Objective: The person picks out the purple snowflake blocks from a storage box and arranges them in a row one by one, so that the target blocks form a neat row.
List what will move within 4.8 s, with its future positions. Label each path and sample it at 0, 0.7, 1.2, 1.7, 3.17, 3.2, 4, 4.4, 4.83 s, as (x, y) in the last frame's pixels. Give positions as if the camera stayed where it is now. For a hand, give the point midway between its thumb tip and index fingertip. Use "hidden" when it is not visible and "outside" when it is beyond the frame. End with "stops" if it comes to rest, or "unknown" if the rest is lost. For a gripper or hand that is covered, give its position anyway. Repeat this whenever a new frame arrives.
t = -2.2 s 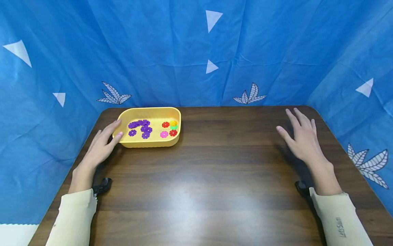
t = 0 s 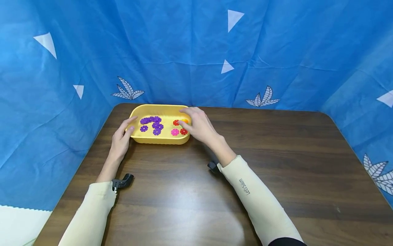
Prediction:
purple snowflake block: (157, 132) (157, 132) (157, 131) (159, 131) (175, 116) (177, 115) (206, 123) stops
right hand: (178, 117) (152, 130) (151, 135) (153, 134) (174, 113) (176, 112) (206, 119) (206, 121) (208, 115)

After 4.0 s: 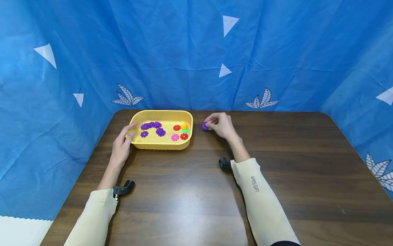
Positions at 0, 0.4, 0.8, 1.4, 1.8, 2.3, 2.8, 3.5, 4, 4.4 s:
purple snowflake block: (161, 133) (161, 133) (161, 133) (161, 133) (161, 133) (159, 131) (160, 130) (161, 130) (172, 122) (188, 117)
right hand: (206, 123) (206, 125) (207, 119) (185, 110) (164, 121) (155, 131) (156, 132) (158, 125) (170, 116) (189, 110)

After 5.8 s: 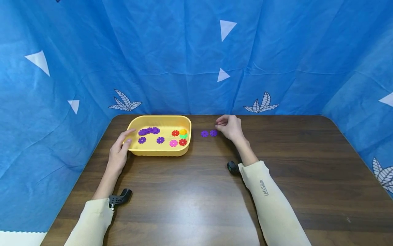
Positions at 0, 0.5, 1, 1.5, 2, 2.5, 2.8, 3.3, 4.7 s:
purple snowflake block: (160, 140) (160, 140) (160, 140) (160, 140) (160, 140) (160, 140) (159, 137) (165, 126) (223, 132)
right hand: (216, 124) (205, 117) (185, 117) (160, 127) (156, 141) (157, 142) (156, 138) (163, 128) (222, 132)

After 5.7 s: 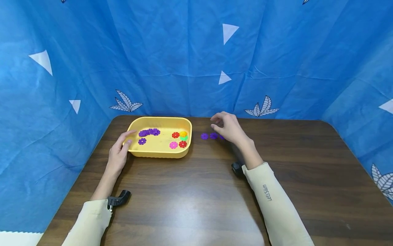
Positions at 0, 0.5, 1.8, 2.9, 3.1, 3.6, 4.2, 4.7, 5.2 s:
purple snowflake block: (142, 141) (142, 141) (143, 143) (153, 145) (153, 145) (162, 136) (183, 127) (218, 127) (233, 133)
right hand: (211, 124) (181, 123) (139, 147) (149, 147) (150, 147) (159, 138) (180, 129) (217, 127) (232, 134)

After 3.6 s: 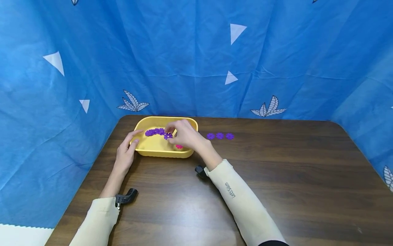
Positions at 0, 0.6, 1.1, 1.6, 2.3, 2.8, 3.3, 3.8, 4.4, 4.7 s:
purple snowflake block: (168, 136) (190, 127) (225, 127) (239, 134) (239, 137) stops
right hand: (165, 137) (186, 129) (223, 127) (238, 134) (238, 137) (227, 126) (198, 120) (174, 125) (158, 132) (159, 136)

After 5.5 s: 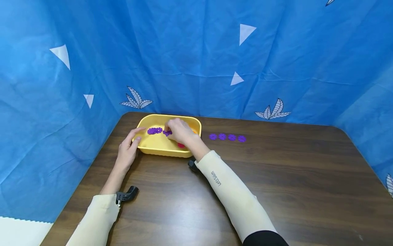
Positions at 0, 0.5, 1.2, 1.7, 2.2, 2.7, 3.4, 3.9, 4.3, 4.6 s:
purple snowflake block: (168, 133) (170, 133) (178, 131) (195, 127) (225, 128) (249, 135) (252, 138) stops
right hand: (165, 135) (167, 135) (174, 130) (193, 125) (225, 125) (249, 132) (252, 136) (251, 136) (248, 130) (240, 125)

